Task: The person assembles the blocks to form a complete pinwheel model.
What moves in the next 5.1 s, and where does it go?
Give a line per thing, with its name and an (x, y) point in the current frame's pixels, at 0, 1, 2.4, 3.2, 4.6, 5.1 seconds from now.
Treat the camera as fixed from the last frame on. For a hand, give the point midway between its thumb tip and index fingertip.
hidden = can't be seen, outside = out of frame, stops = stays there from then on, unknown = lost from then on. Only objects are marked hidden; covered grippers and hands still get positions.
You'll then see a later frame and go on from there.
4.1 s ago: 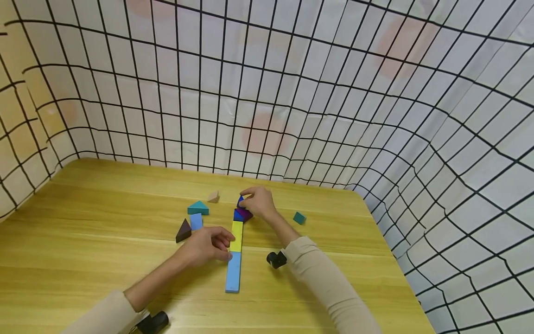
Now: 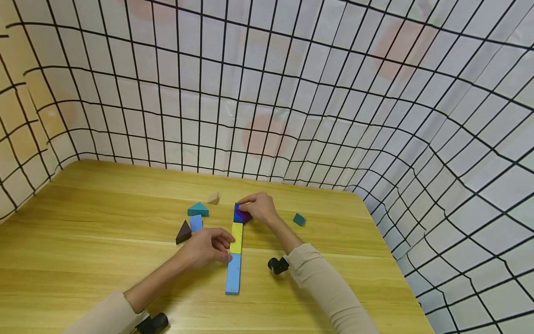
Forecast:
right hand: (242, 204) (255, 199) (304, 209) (304, 215) stops

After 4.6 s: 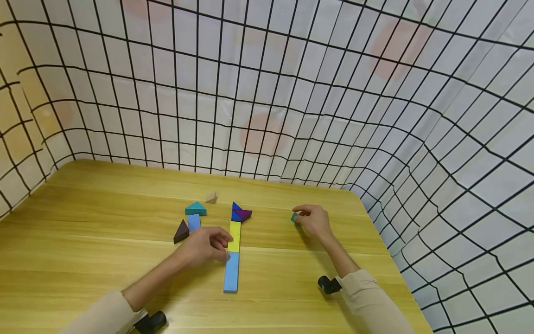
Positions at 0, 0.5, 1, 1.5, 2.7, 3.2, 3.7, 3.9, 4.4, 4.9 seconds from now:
small teal triangular block: (295, 218) (294, 218) (292, 216) (293, 215) (288, 216) (282, 213) (277, 210) (277, 210) (277, 210) (266, 200)
right hand: (298, 213) (298, 213) (298, 213) (301, 218) (296, 210) (290, 208) (282, 206) (282, 206) (282, 206) (271, 197)

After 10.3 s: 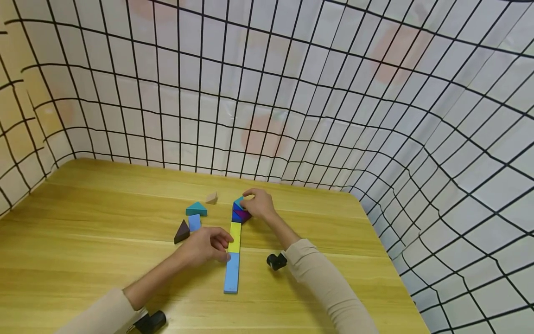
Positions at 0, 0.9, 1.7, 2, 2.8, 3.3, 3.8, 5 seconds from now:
left hand: (236, 249) (236, 249) (235, 249) (235, 248) (227, 231) (222, 192) (223, 187) (220, 195)
right hand: (247, 198) (252, 202) (251, 231) (246, 238) (240, 249) stops

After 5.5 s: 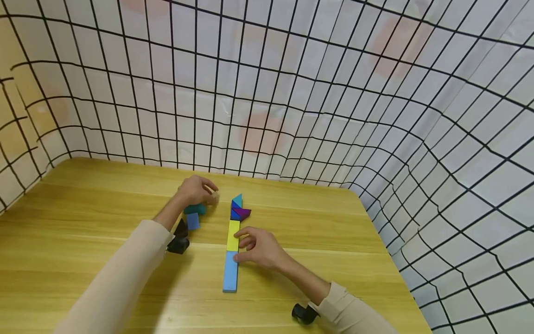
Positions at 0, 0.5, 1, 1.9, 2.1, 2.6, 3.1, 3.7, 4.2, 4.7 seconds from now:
tan wooden triangular block: (214, 198) (218, 202) (220, 203) (220, 206) (221, 206) (224, 208) stops
left hand: (220, 194) (225, 199) (226, 199) (226, 201) (226, 202) (228, 204) (231, 204) (232, 204) (232, 204) (229, 199)

